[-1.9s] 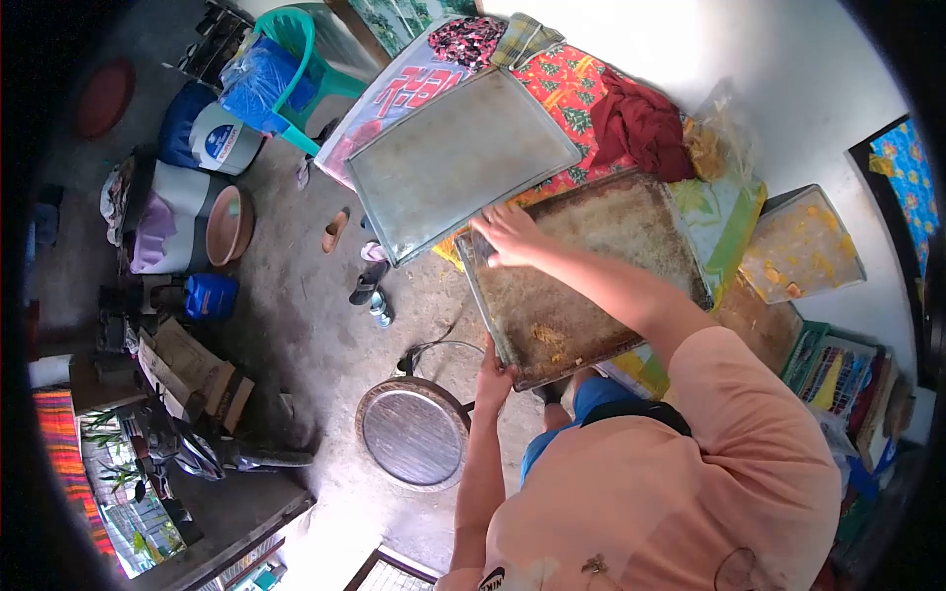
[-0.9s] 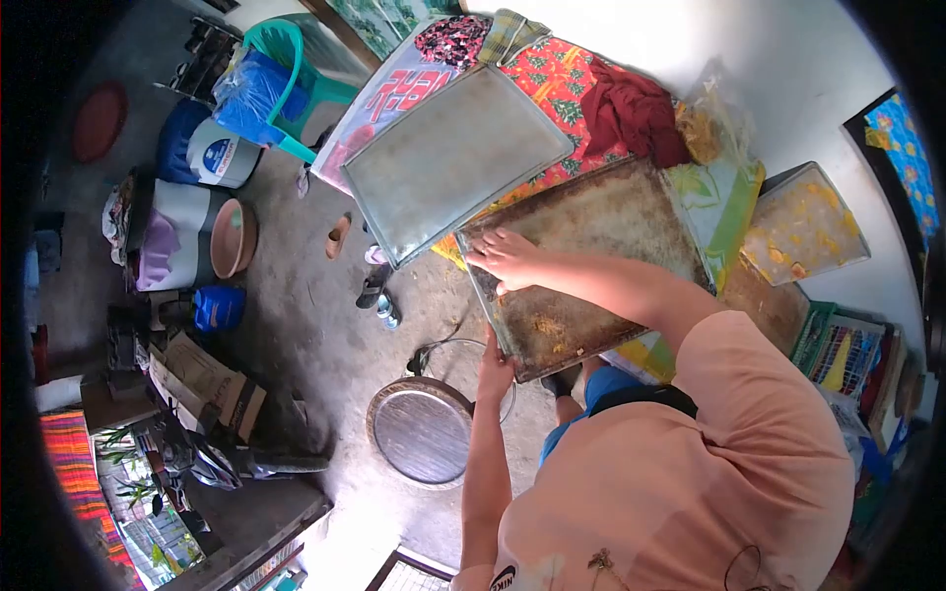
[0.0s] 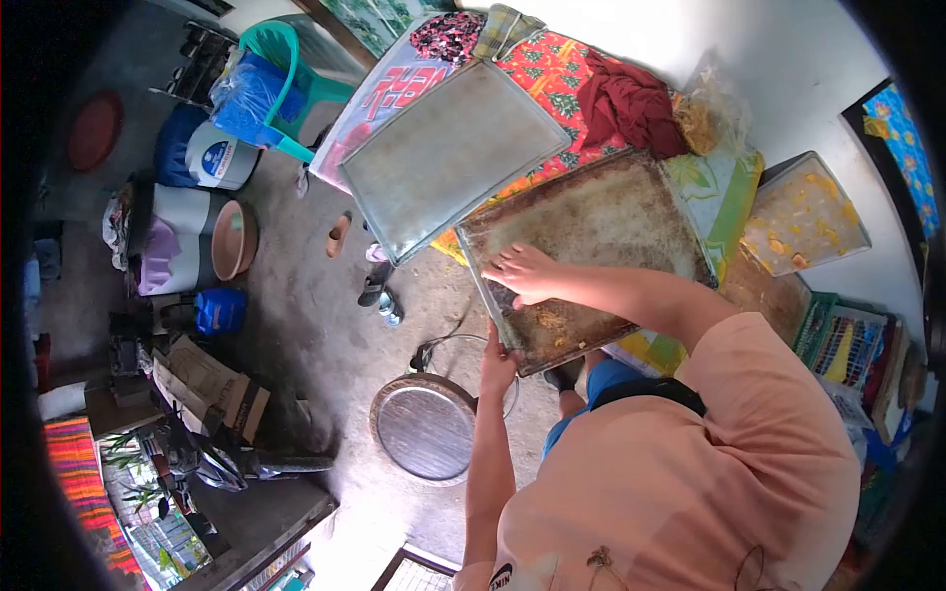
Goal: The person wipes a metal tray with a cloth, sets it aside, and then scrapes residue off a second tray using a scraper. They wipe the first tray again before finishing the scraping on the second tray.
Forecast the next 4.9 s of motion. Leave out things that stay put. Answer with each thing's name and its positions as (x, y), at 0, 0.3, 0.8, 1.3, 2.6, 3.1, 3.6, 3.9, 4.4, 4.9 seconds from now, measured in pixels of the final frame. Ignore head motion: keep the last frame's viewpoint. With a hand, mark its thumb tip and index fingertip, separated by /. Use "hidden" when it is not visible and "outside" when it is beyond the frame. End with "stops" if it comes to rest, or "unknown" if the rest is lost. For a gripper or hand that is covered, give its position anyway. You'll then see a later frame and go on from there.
dark flat scraper: (503, 282) (506, 283) (519, 251) (539, 292) (543, 242) (503, 205) (500, 266) (507, 287) (510, 283) (560, 291)
right hand: (520, 306)/(487, 270) (520, 297)/(489, 263) (530, 281)/(510, 239) (550, 308)/(533, 268) (552, 260)/(543, 220) (505, 225)/(504, 180) (515, 291)/(491, 248) (520, 300)/(490, 266) (526, 307)/(497, 265) (566, 311)/(558, 272)

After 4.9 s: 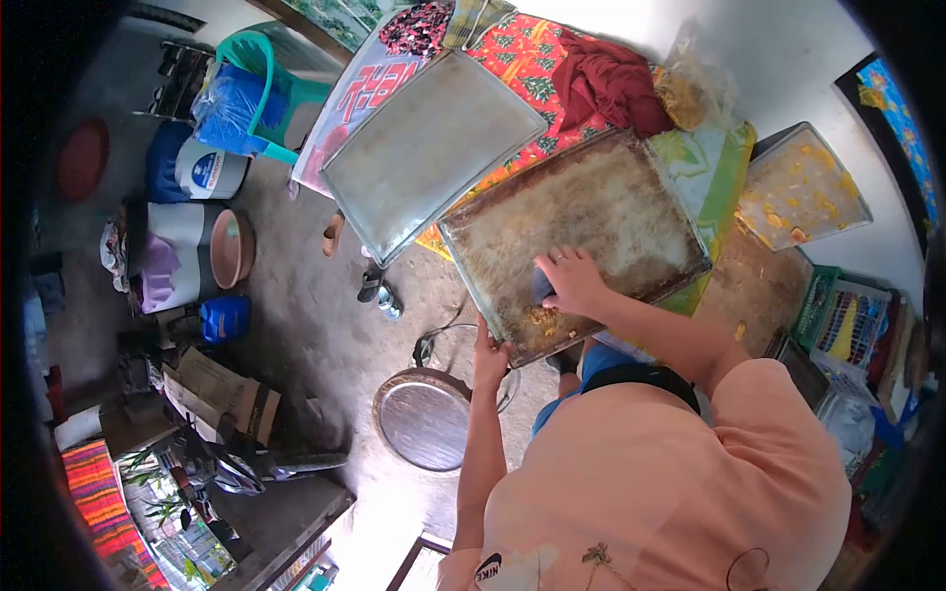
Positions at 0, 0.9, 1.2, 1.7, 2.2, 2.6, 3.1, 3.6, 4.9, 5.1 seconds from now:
dark flat scraper: (544, 282) (525, 250) (530, 241) (463, 199) (497, 233) (489, 279) (499, 317) (556, 254) (521, 250) (527, 245)
left hand: (507, 347)/(479, 311) (514, 341)/(488, 305) (512, 338)/(486, 301) (516, 340)/(488, 307) (511, 343)/(490, 311) (509, 350)/(508, 329) (500, 350)/(506, 331) (511, 344)/(507, 326) (511, 348)/(497, 321) (513, 348)/(499, 319)
right hand: (552, 302)/(541, 262) (534, 257)/(525, 220) (536, 258)/(532, 217) (475, 220)/(456, 179) (507, 252)/(487, 212) (506, 298)/(469, 265) (518, 320)/(478, 306) (559, 267)/(561, 234) (527, 267)/(518, 228) (533, 267)/(524, 223)

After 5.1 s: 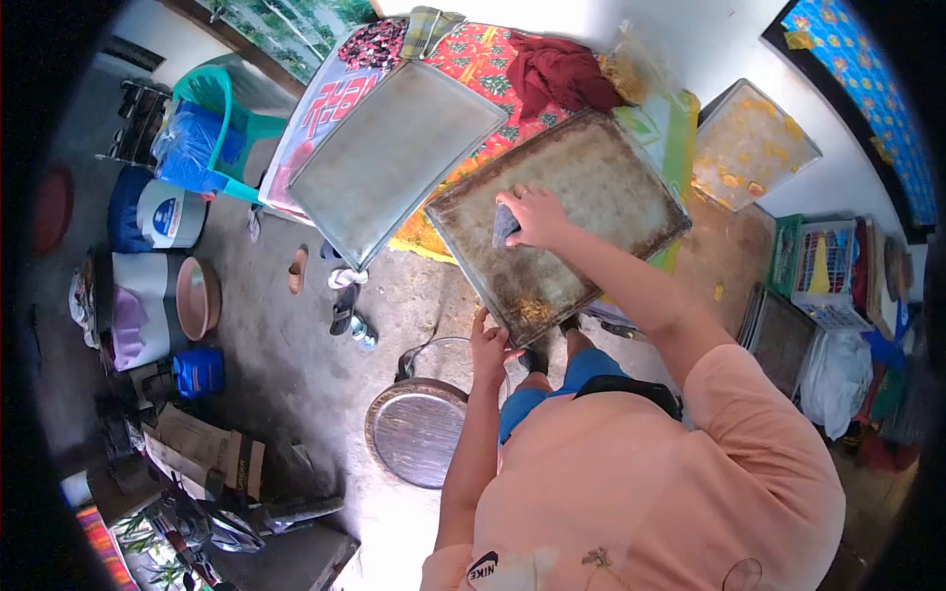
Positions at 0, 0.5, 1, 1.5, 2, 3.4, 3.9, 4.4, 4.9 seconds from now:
brown stained baking tray: (559, 222) (561, 216) (565, 214) (563, 217) (562, 213) (574, 207) (565, 216) stops
dark flat scraper: (506, 223) (601, 205) (619, 230) (570, 255) (541, 281) (661, 36) (616, 103) (513, 256) (522, 268)
left hand: (507, 332)/(487, 307) (514, 326)/(496, 303) (518, 324)/(499, 301) (518, 326)/(494, 302) (541, 318)/(514, 295) (506, 308)/(482, 290) (506, 313)/(480, 298) (497, 320)/(522, 316) (511, 322)/(528, 316)
right hand: (514, 244)/(500, 201) (596, 222)/(618, 184) (606, 245)/(645, 214) (563, 270)/(595, 230) (543, 300)/(569, 263) (676, 44)/(677, 27) (634, 96)/(626, 75) (516, 269)/(508, 237) (527, 280)/(513, 255)

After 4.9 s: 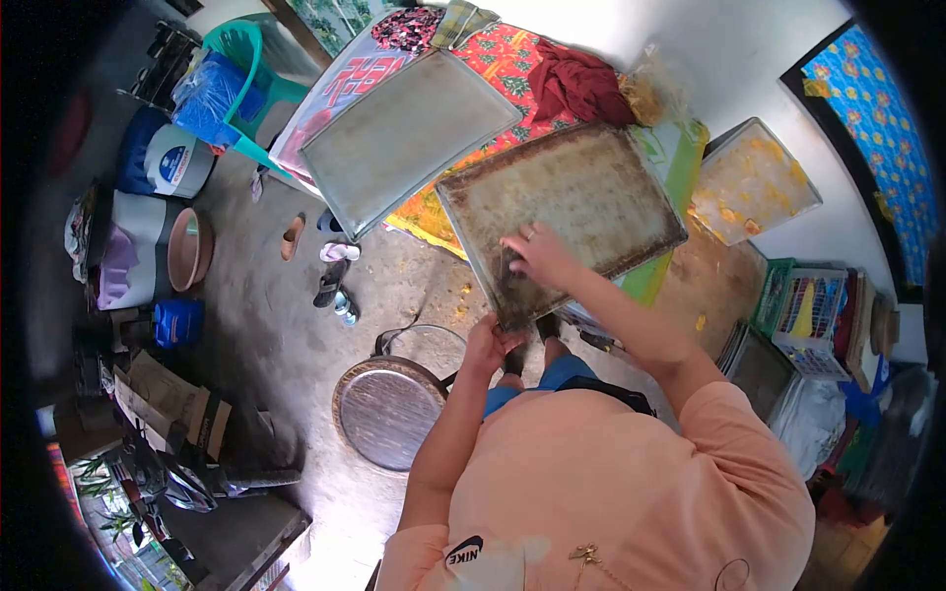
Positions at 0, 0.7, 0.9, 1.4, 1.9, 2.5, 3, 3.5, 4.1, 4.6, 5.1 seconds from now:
brown stained baking tray: (560, 219) (560, 221) (558, 236) (579, 232) stops
dark flat scraper: (511, 260) (608, 228) (649, 235) (607, 207) (554, 191) (504, 189) (487, 257) (554, 207) (501, 264) (503, 266) (508, 268)
left hand: (493, 312)/(510, 309) (485, 310)/(490, 300) (477, 315)/(482, 306) (475, 289)/(477, 280) (480, 304)/(473, 284) (480, 311)/(470, 293) (469, 305)/(473, 297) (460, 300)/(482, 298) (470, 300)/(491, 297) (492, 295)/(505, 296) (499, 291)/(510, 296)
right hand: (515, 273)/(505, 246) (593, 241)/(622, 217) (637, 241)/(677, 226) (599, 219)/(634, 190) (557, 201)/(574, 163) (506, 208)/(508, 165) (498, 275)/(471, 235) (548, 226)/(562, 189) (503, 285)/(505, 244) (503, 287)/(509, 240) (511, 274)/(516, 235)

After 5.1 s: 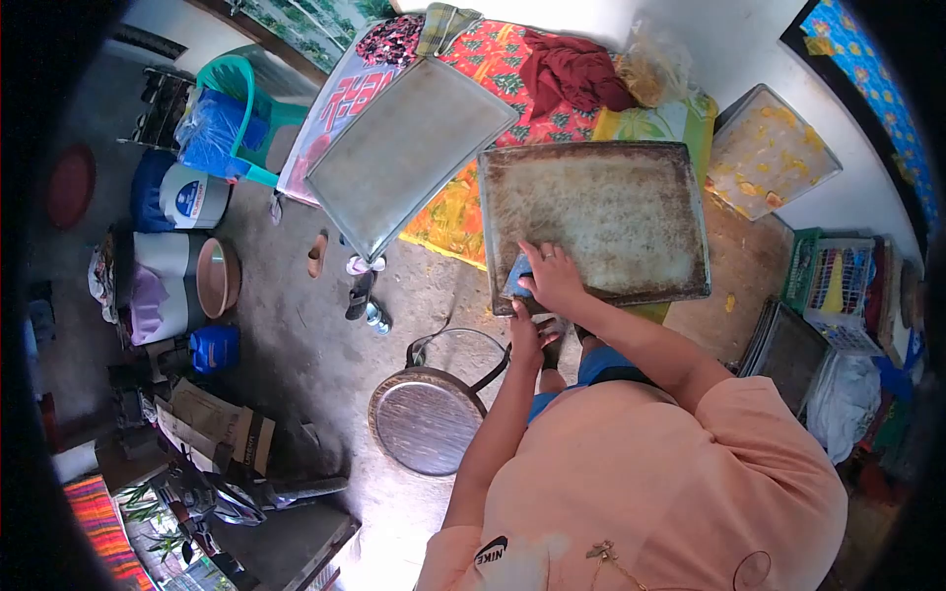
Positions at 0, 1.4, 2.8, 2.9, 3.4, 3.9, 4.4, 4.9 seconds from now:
dark flat scraper: (520, 276) (528, 271) (704, 36) (700, 49) (590, 135) (507, 139) (503, 250) (505, 273)
left hand: (515, 298)/(529, 301) (520, 293)/(534, 299) (506, 298)/(487, 286) (501, 298)/(477, 288) (500, 320)/(477, 306) (500, 320)/(490, 300) stops
right hand: (524, 282)/(525, 242) (531, 281)/(535, 243) (717, 52)/(720, 37) (715, 65)/(719, 49) (583, 143)/(603, 119) (506, 152)/(515, 121) (505, 264)/(498, 232) (509, 290)/(501, 257)

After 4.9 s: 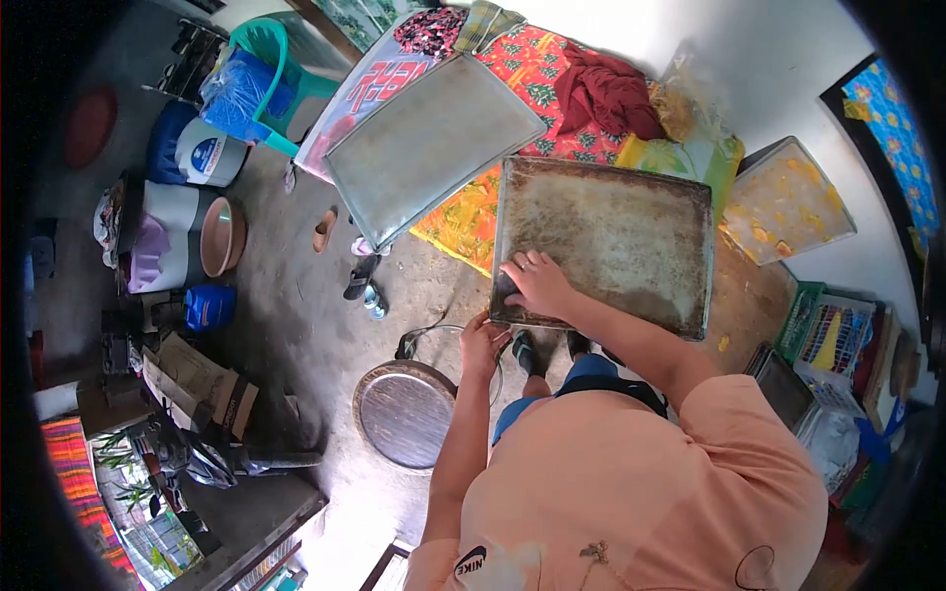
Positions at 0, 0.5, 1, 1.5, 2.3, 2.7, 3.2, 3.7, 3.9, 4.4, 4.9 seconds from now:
dark flat scraper: (508, 285) (515, 269) (588, 248) (579, 266) (505, 297) (512, 301) (543, 320) (677, 303) (630, 284) (622, 300) (551, 305)
left hand: (494, 326)/(492, 311) (487, 326)/(484, 312) (470, 308)/(483, 305) (473, 317)/(467, 308) (461, 304)/(467, 302) (458, 303)/(466, 301) (491, 312)/(489, 298) (488, 313)/(487, 296) (488, 313)/(486, 297) (494, 316)/(490, 303) (509, 326)/(533, 327)
right hand: (511, 302)/(508, 269) (514, 288)/(523, 257) (577, 264)/(605, 235) (569, 285)/(598, 248) (518, 314)/(504, 269) (524, 320)/(515, 274) (555, 339)/(553, 301) (674, 320)/(696, 283) (627, 306)/(648, 267) (617, 320)/(642, 281) (553, 325)/(565, 282)

